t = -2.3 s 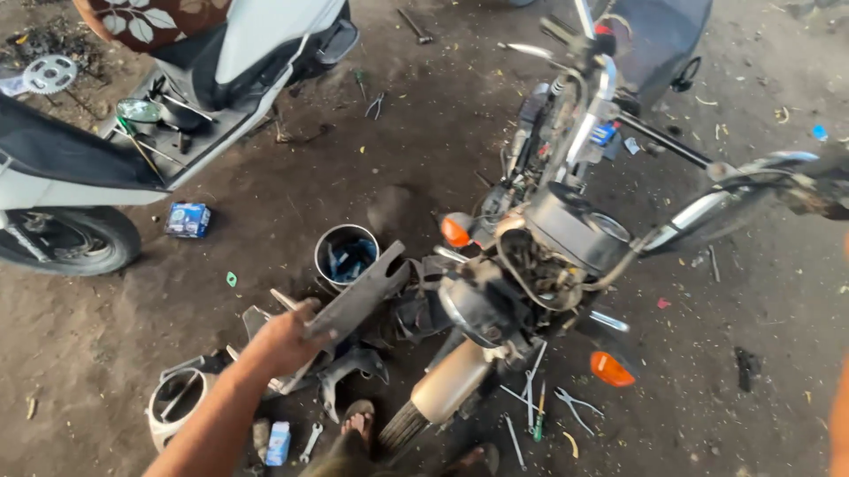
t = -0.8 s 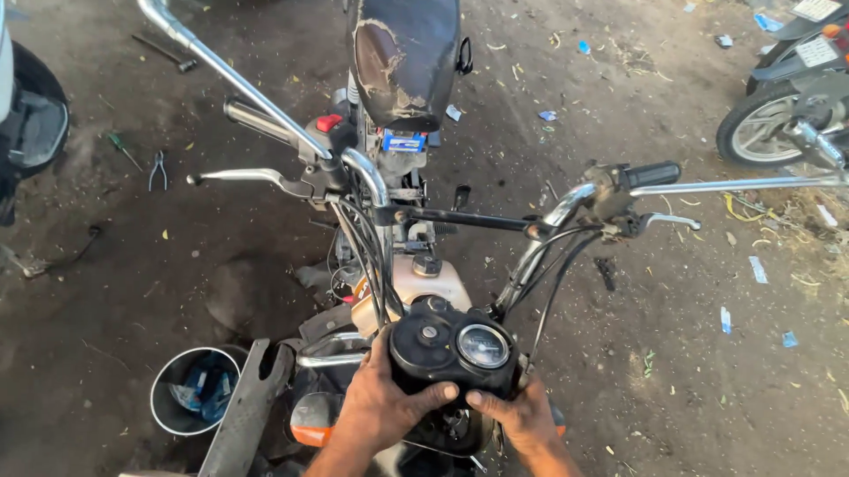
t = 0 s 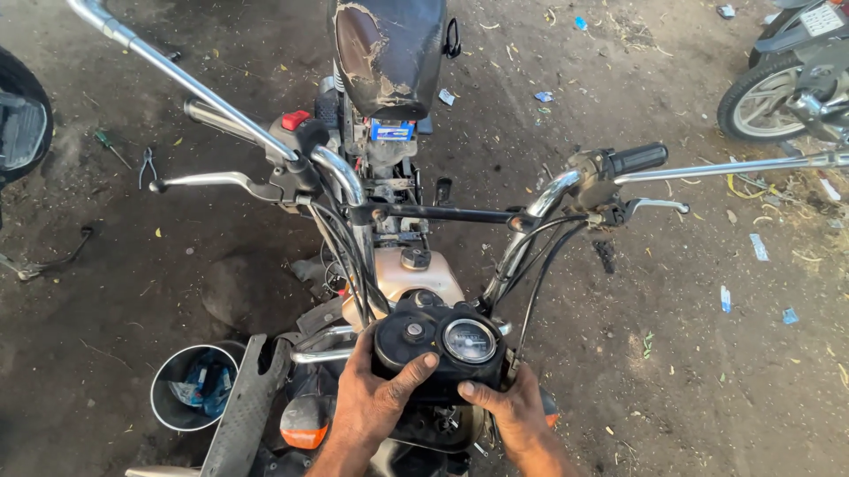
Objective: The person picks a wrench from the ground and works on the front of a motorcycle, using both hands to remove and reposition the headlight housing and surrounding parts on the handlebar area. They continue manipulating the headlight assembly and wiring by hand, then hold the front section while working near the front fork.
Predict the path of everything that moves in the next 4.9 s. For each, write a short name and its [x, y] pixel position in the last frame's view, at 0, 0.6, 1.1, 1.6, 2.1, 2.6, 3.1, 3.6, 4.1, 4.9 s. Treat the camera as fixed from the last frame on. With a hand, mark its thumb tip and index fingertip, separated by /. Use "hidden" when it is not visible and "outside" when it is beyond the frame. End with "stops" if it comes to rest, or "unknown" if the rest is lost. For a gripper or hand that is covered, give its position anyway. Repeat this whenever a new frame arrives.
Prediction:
black speedometer housing: [439, 350] [438, 349] [440, 342] [453, 330] [465, 334] [466, 334] [471, 337] [468, 330] [471, 340] [471, 340]
left hand: [436, 356]/[390, 328] [434, 355]/[400, 321] [429, 341]/[402, 316] [437, 307]/[414, 291] [439, 308]/[414, 302] [437, 300]/[408, 300] [437, 295]/[408, 291] [421, 302]/[386, 299] [409, 354]/[414, 346] [199, 418]/[201, 400]
right hand: [467, 386]/[474, 356] [465, 380]/[472, 345] [471, 370]/[478, 332] [487, 338]/[487, 307] [489, 337]/[491, 302] [486, 325]/[485, 305] [501, 330]/[495, 301] [485, 378]/[482, 359] [488, 385]/[473, 366] [606, 470]/[597, 448]

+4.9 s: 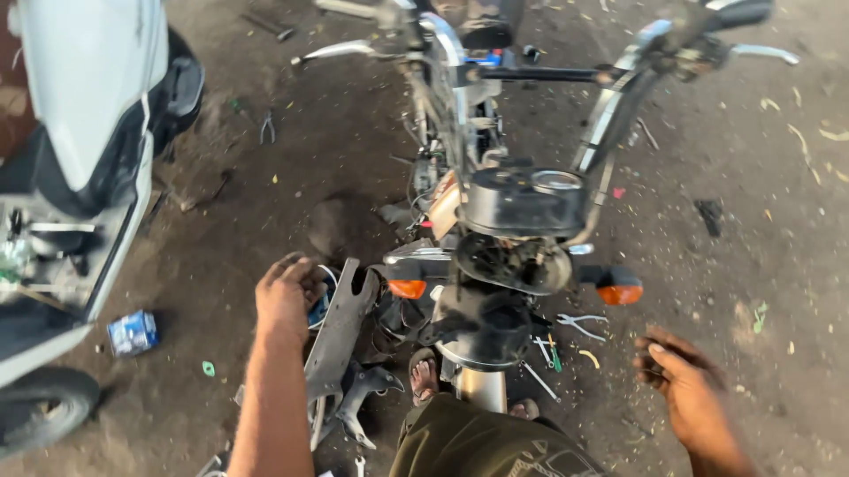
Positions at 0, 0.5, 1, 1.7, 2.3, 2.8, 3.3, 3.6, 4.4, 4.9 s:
black speedometer housing: [525, 203] [525, 203] [474, 210] [468, 216] [474, 217] [469, 207] [474, 200] [470, 200] [489, 178] [489, 178]
left hand: [303, 259]/[304, 252] [394, 286]/[388, 273] [459, 240]/[459, 224] [458, 252]/[446, 209] [481, 281]/[460, 225] [493, 268]/[453, 212] [448, 231]/[448, 225] [452, 225]/[453, 222] [454, 248]/[457, 246] [510, 337]/[497, 334]
right hand: [655, 349]/[650, 334] [545, 264]/[555, 211] [495, 241]/[478, 183] [491, 241]/[488, 202] [488, 247]/[486, 193] [482, 228]/[487, 192] [478, 237]/[486, 178] [475, 237]/[483, 175] [501, 253]/[506, 203] [529, 361]/[530, 353]

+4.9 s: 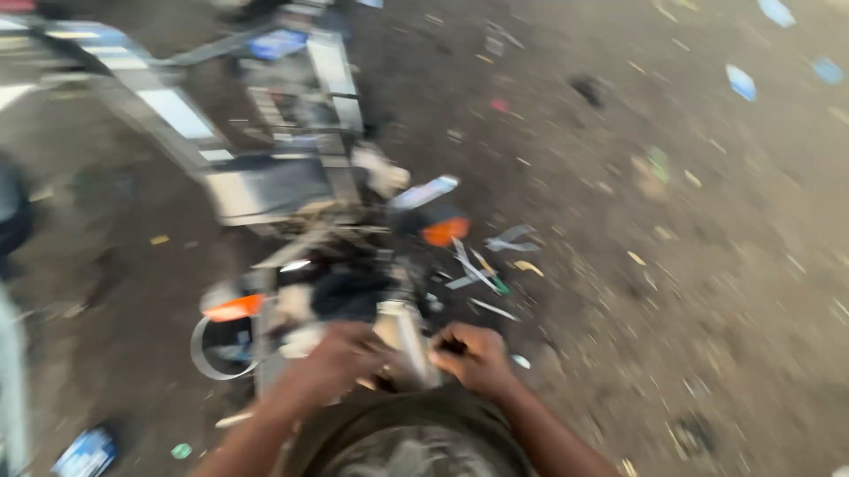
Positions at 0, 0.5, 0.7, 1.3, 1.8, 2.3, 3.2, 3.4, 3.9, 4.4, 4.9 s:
black speedometer housing: [269, 188] [321, 155] [329, 147] [338, 165] [352, 166] [347, 162] [342, 163] [341, 159] [348, 167] [356, 170] [356, 168]
left hand: [391, 354]/[382, 354] [347, 187]/[309, 104] [349, 188]/[310, 104] [335, 208]/[339, 133] [354, 218]/[369, 122] [358, 218]/[364, 130] [354, 207]/[356, 125] [352, 205]/[354, 122] [348, 216]/[361, 128] [355, 211]/[374, 121] [347, 209]/[380, 128]
right hand: [438, 357]/[438, 347] [522, 360]/[522, 346] [538, 372]/[536, 363] [515, 308]/[518, 300] [459, 222]/[458, 210] [348, 222]/[376, 178] [376, 228]/[386, 194] [368, 214]/[377, 191] [382, 199]/[373, 189] [375, 178]/[372, 174] [377, 183]/[367, 174]

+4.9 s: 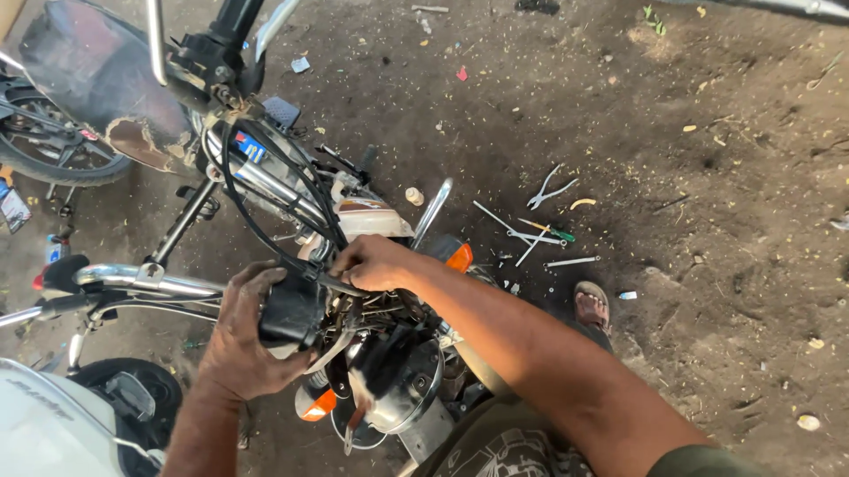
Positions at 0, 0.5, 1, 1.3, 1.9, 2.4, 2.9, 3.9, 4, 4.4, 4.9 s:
black speedometer housing: [291, 310] [292, 303] [297, 292] [289, 279] [283, 273] [298, 249] [286, 272] [283, 259] [278, 258] [276, 254] [267, 245]
left hand: [307, 348]/[280, 271] [314, 346]/[287, 263] [318, 336]/[293, 256] [307, 322]/[280, 247] [291, 302]/[279, 230] [311, 283]/[267, 226] [290, 325]/[267, 324] [306, 298]/[252, 250] [303, 299]/[244, 255] [301, 288]/[245, 245] [295, 283]/[244, 233]
right hand: [346, 280]/[333, 277] [345, 287]/[330, 276] [343, 286]/[330, 279] [344, 280]/[333, 273] [345, 275]/[342, 276] [377, 314]/[363, 302] [377, 291]/[351, 279] [385, 294]/[366, 279] [389, 290]/[370, 276] [392, 288]/[375, 275] [390, 292]/[383, 281]

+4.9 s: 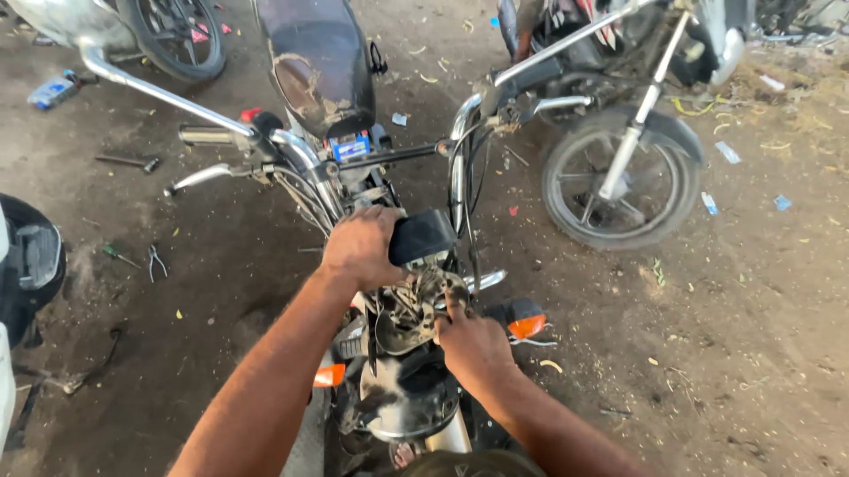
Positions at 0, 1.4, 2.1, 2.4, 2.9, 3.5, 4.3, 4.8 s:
black speedometer housing: [413, 237] [428, 240] [425, 246] [425, 244] [425, 240] [428, 238] [441, 245] [439, 237]
left hand: [409, 280]/[398, 216] [419, 284]/[404, 217] [419, 284]/[406, 220] [416, 280]/[405, 219] [417, 278]/[399, 218] [419, 278]/[403, 217] [413, 278]/[410, 229] [413, 276]/[401, 229]
right hand: [451, 340]/[447, 327] [445, 356]/[445, 320] [456, 357]/[457, 340] [458, 341]/[459, 328] [466, 350]/[456, 332] [459, 357]/[454, 330] [451, 260]/[454, 252] [433, 299]/[456, 247]

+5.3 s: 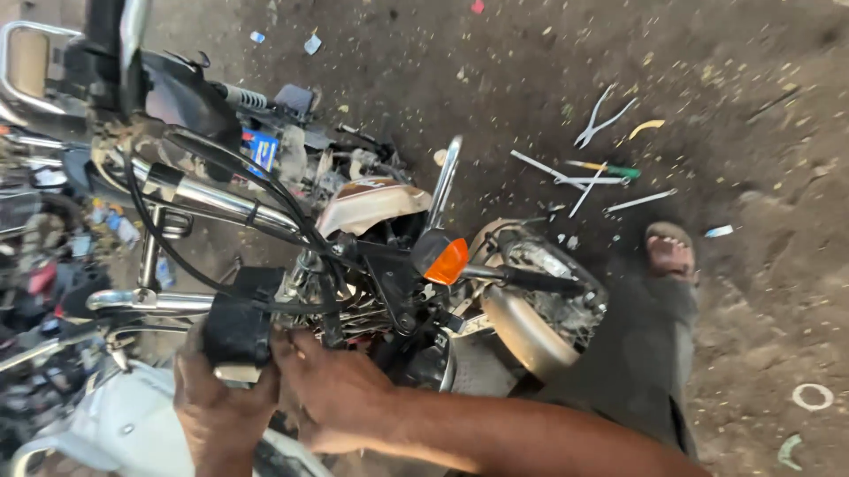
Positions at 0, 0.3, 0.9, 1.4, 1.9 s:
black speedometer housing: [244, 322] [258, 311] [245, 330] [254, 319] [291, 351]
left hand: [275, 351]/[201, 320] [279, 341]/[216, 309] [244, 358]/[207, 296] [254, 359]/[206, 283] [320, 386]/[239, 352]
right hand: [301, 422]/[285, 333] [359, 462]/[321, 425] [398, 464]/[367, 441] [411, 476]/[370, 438] [418, 442]/[383, 392]

